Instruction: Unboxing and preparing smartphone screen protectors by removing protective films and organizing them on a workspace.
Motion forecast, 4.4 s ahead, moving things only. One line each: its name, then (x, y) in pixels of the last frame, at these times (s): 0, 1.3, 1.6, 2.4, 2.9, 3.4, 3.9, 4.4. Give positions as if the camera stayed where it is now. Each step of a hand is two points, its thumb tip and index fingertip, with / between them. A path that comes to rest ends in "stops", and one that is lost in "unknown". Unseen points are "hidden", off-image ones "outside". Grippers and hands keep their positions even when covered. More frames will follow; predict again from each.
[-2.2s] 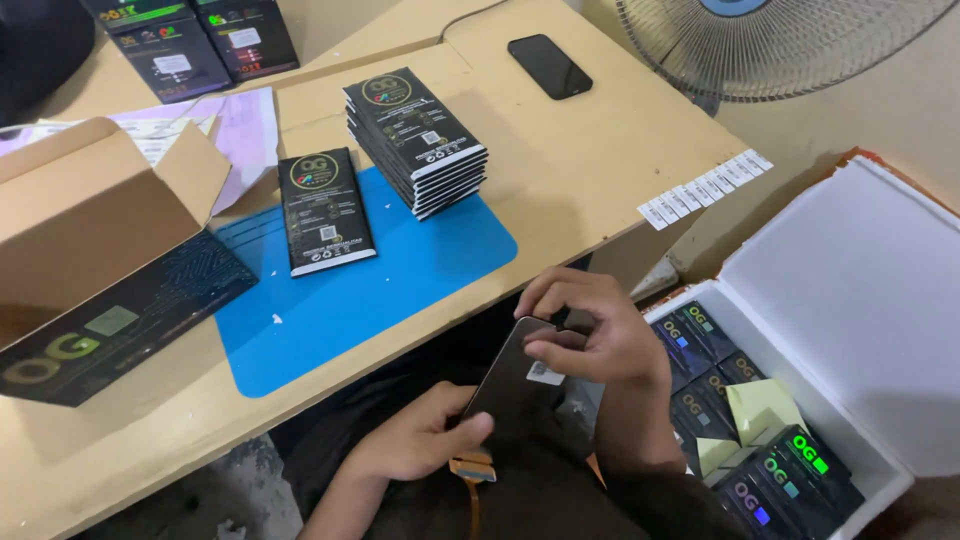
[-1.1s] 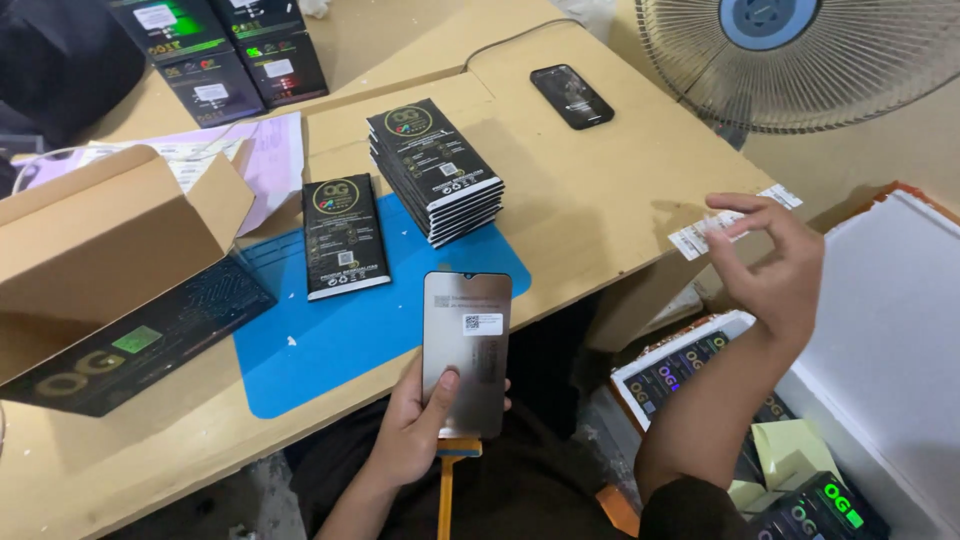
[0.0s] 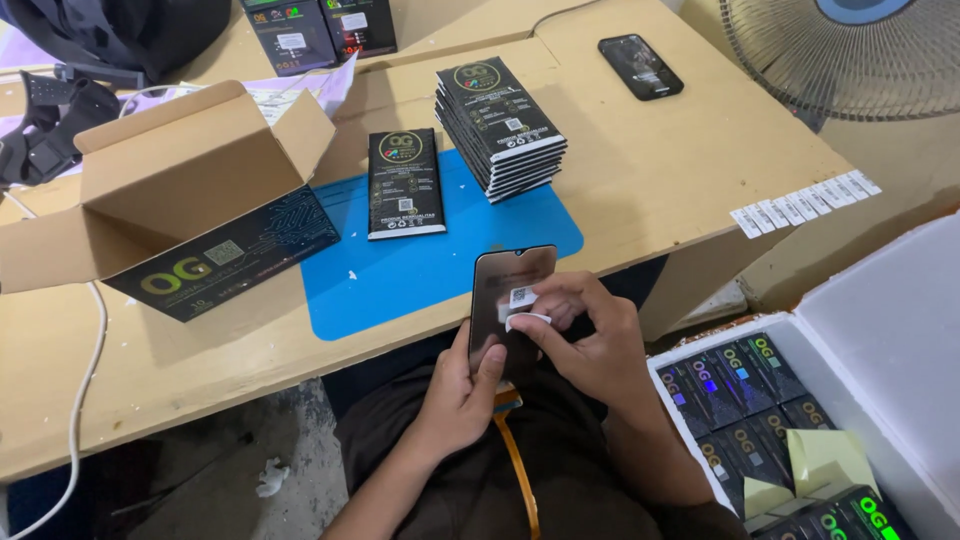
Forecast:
phone display panel with orange flex cable: (509, 312) (521, 319) (577, 288) (585, 278) (708, 222) hidden hidden hidden
black OG packaging sleeve: (405, 181) (405, 181) (405, 181) (403, 227) (512, 313) (509, 291) (213, 222) (247, 233)
small white barcode sticker: (528, 320) (529, 324) (590, 287) (605, 271) (726, 235) hidden hidden hidden
left hand: (503, 349)/(514, 311) (506, 346)/(523, 309) (461, 243)/(460, 215) (437, 268)/(362, 196) (523, 347)/(510, 270) (529, 317)/(491, 244) (174, 253)/(173, 233) (218, 233)/(233, 201)
right hand: (514, 324)/(537, 295) (536, 330)/(531, 307) (590, 296)/(617, 301) (620, 290)/(683, 214) (727, 244)/(838, 219) (571, 306)/(583, 265) (579, 280)/(596, 241) (534, 185)/(523, 135)

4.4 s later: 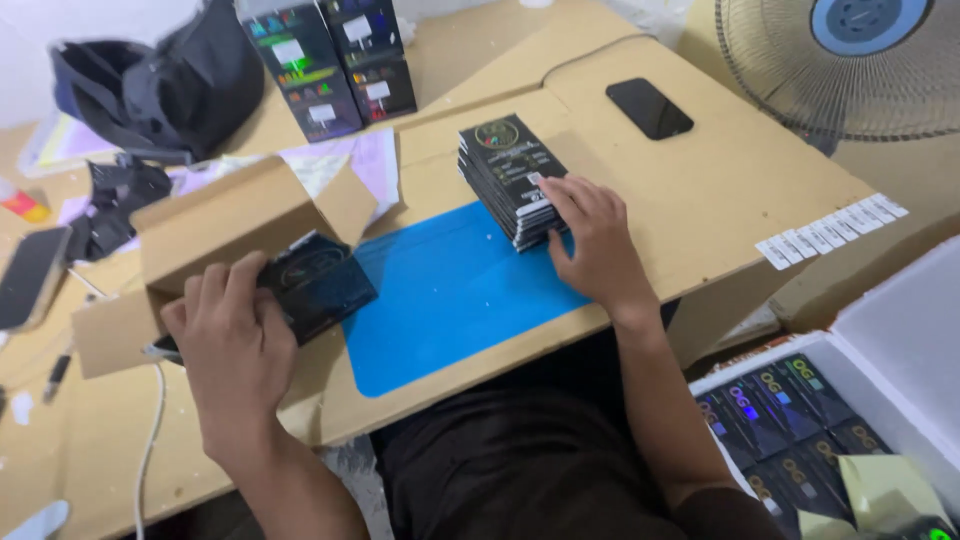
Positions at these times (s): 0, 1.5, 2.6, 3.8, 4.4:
black OG packaging sleeve: (514, 160) (556, 350) (422, 240) stops
phone display panel with orange flex cable: hidden hidden (606, 349) (538, 291) (624, 237)
left hand: (262, 297)/(274, 266) (596, 393)/(522, 302) (496, 347)/(509, 297) (528, 397)/(555, 395) (560, 428)/(553, 375)
right hand: (554, 228)/(539, 183) (608, 390)/(619, 327) (677, 300)/(674, 311) (562, 363)/(545, 350) (626, 305)/(611, 303)

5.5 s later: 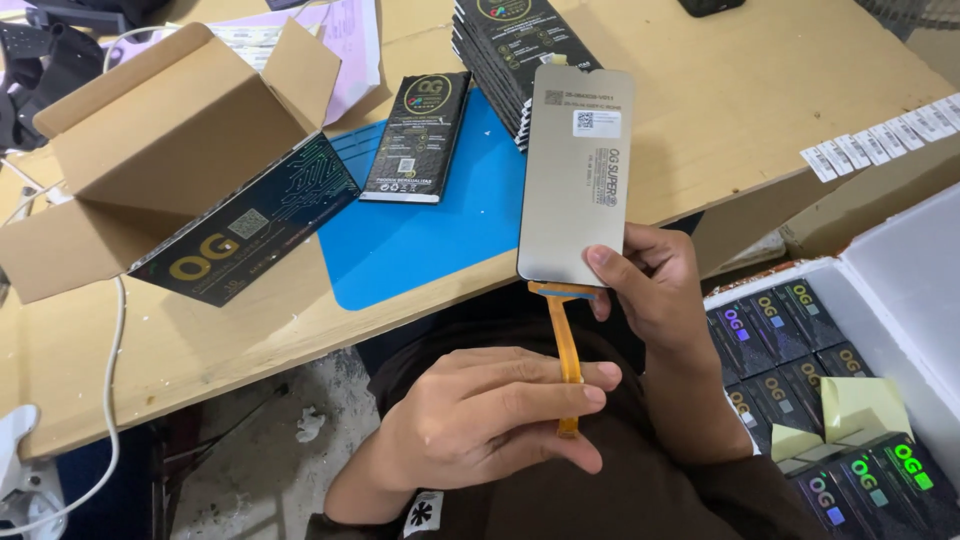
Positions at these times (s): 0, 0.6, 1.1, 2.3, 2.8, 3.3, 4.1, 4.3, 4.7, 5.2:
phone display panel with orange flex cable: (574, 177) (534, 235) (551, 224) (542, 181) (536, 193) (580, 240) (611, 278) (593, 251) (545, 207) (570, 215)
clear printed protective film: hidden hidden hidden (584, 343) (571, 321) (613, 280) (627, 283) (608, 260) (545, 207) (570, 215)
left hand: (599, 465)/(598, 395) (567, 307)/(575, 328) (552, 299)/(564, 291) (519, 285)/(507, 283) (519, 305)/(492, 257) (538, 303)/(536, 245) (536, 290)/(563, 302) (525, 274)/(556, 283) (469, 250)/(513, 224) (506, 267)/(533, 227)
right hand: (591, 249)/(576, 261) (589, 276)/(567, 309) (607, 279)/(571, 287) (697, 366)/(692, 362) (677, 302)/(687, 296) (716, 292)/(720, 284) (742, 229)/(739, 238) (726, 216)/(725, 227) (685, 259)/(666, 252) (584, 262)/(567, 226)

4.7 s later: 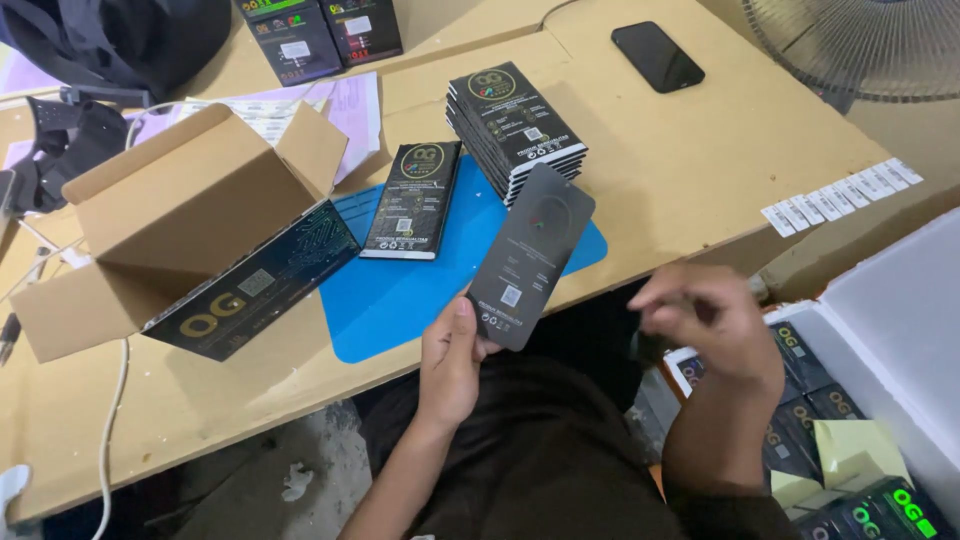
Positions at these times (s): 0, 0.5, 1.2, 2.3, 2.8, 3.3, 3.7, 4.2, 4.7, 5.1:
phone display panel with orange flex cable: (530, 258) (552, 265) (592, 316) (576, 308) (565, 297) (557, 298) (559, 304) (550, 300) (546, 303) (567, 319)
clear printed protective film: (530, 258) (552, 265) (592, 316) hidden hidden hidden hidden hidden hidden hidden
small white barcode sticker: (777, 220) (777, 220) (777, 220) (786, 201) (789, 201) (798, 196) (712, 238) (577, 304) (555, 302) (572, 317)
left hand: (460, 298)/(500, 274) (494, 314)/(519, 276) (506, 307)/(546, 321) (557, 325)/(587, 313) (549, 314)/(579, 304) (543, 320)/(572, 304) (545, 335)/(576, 317) (541, 343)/(549, 352) (534, 344)/(557, 347) (546, 353)/(563, 343)
right hand: (659, 305)/(643, 298) (566, 308)/(550, 275) (690, 290)/(673, 276) (780, 215)/(786, 216) (797, 206)/(791, 208) (803, 205)/(805, 211) (672, 331)/(702, 345) (563, 304)/(588, 298) (572, 292)/(594, 245) (554, 331)/(572, 284)

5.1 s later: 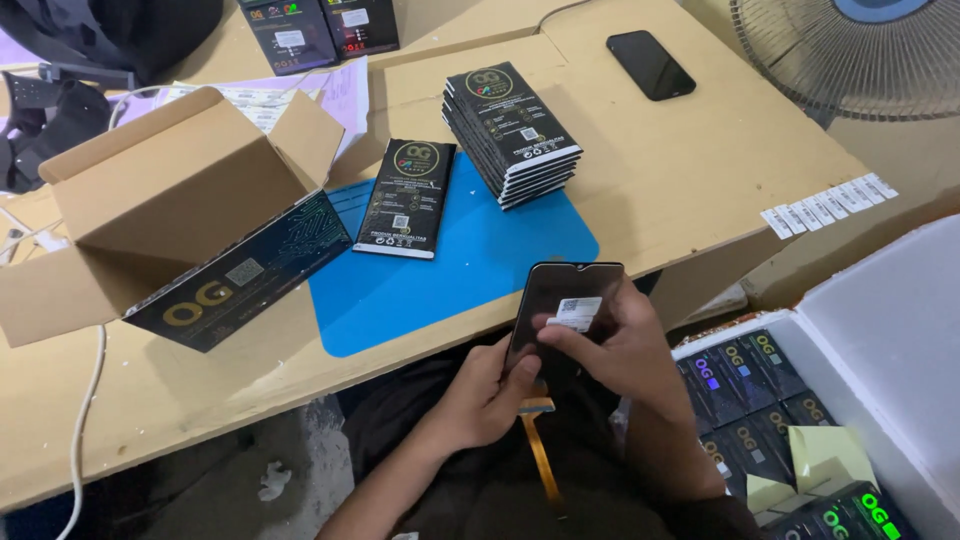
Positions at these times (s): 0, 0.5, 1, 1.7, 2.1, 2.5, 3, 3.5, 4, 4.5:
black OG packaging sleeve: (406, 197) (416, 212) (428, 254) (533, 314) (510, 326) (207, 187) (246, 208) (274, 213) (224, 254) (224, 254)
phone display panel with orange flex cable: (559, 326) (623, 282) (612, 262) (670, 266) hidden hidden hidden hidden hidden hidden
black OG packaging sleeve: (511, 114) (511, 114) (511, 114) (511, 114) (511, 114) (511, 114) (511, 114) (510, 115) (511, 204) (432, 353)
small white barcode sticker: (567, 324) (634, 279) (629, 256) (687, 278) hidden hidden hidden hidden hidden hidden
left hand: (539, 359)/(554, 350) (466, 260)/(419, 240) (473, 278)/(398, 214) (558, 344)/(540, 277) (497, 338)/(500, 289) (199, 235)/(193, 188) (227, 217)/(223, 188) (236, 219)/(235, 197) (425, 297)/(423, 232) (506, 382)/(398, 291)
right hand: (547, 337)/(565, 291) (645, 284)/(690, 220) (644, 268)/(719, 200) (684, 284)/(776, 234) (570, 338)/(591, 314) (594, 265)/(628, 224) (533, 190)/(544, 129) (533, 184)/(531, 128) (565, 252)/(537, 228) (539, 413)/(530, 364)

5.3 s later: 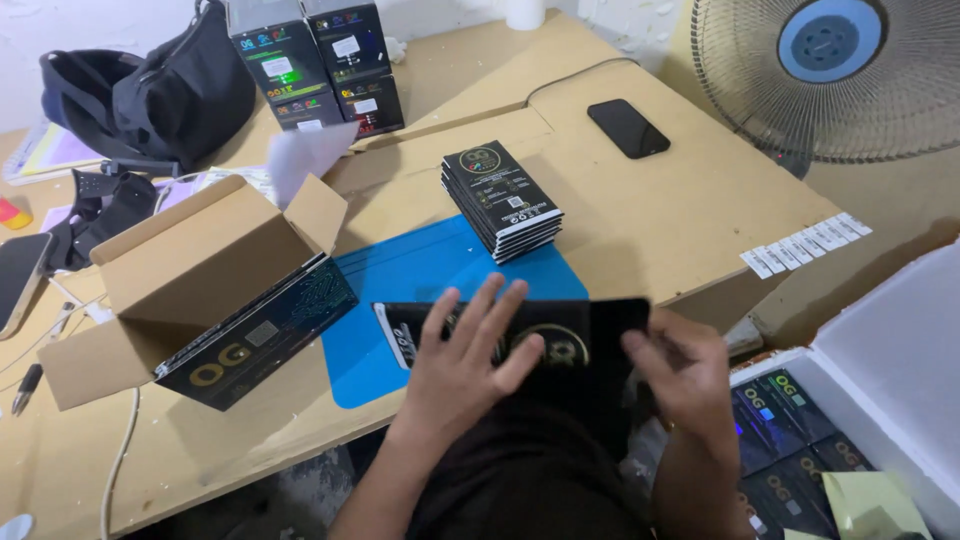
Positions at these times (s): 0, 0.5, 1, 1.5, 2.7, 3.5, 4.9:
black OG packaging sleeve: (487, 336) (427, 249) (409, 282) stops
phone display panel with orange flex cable: (615, 342) (649, 271) (518, 316) (490, 331) (452, 309) (503, 378) (480, 316)
clear printed protective film: hidden (649, 271) (518, 316) (490, 331) (467, 412) (493, 351) (480, 316)
left hand: (532, 337)/(540, 334) (491, 297)/(431, 254) (450, 349)/(434, 308) (445, 377)/(436, 322) (443, 390)/(420, 338) (441, 361)/(469, 345) (408, 349)/(437, 325)
right hand: (629, 337)/(625, 338) (729, 289)/(702, 287) (595, 313)/(583, 314) (566, 314)/(568, 301) (553, 394)/(558, 390) (571, 308)/(579, 322) (637, 286)/(631, 301)

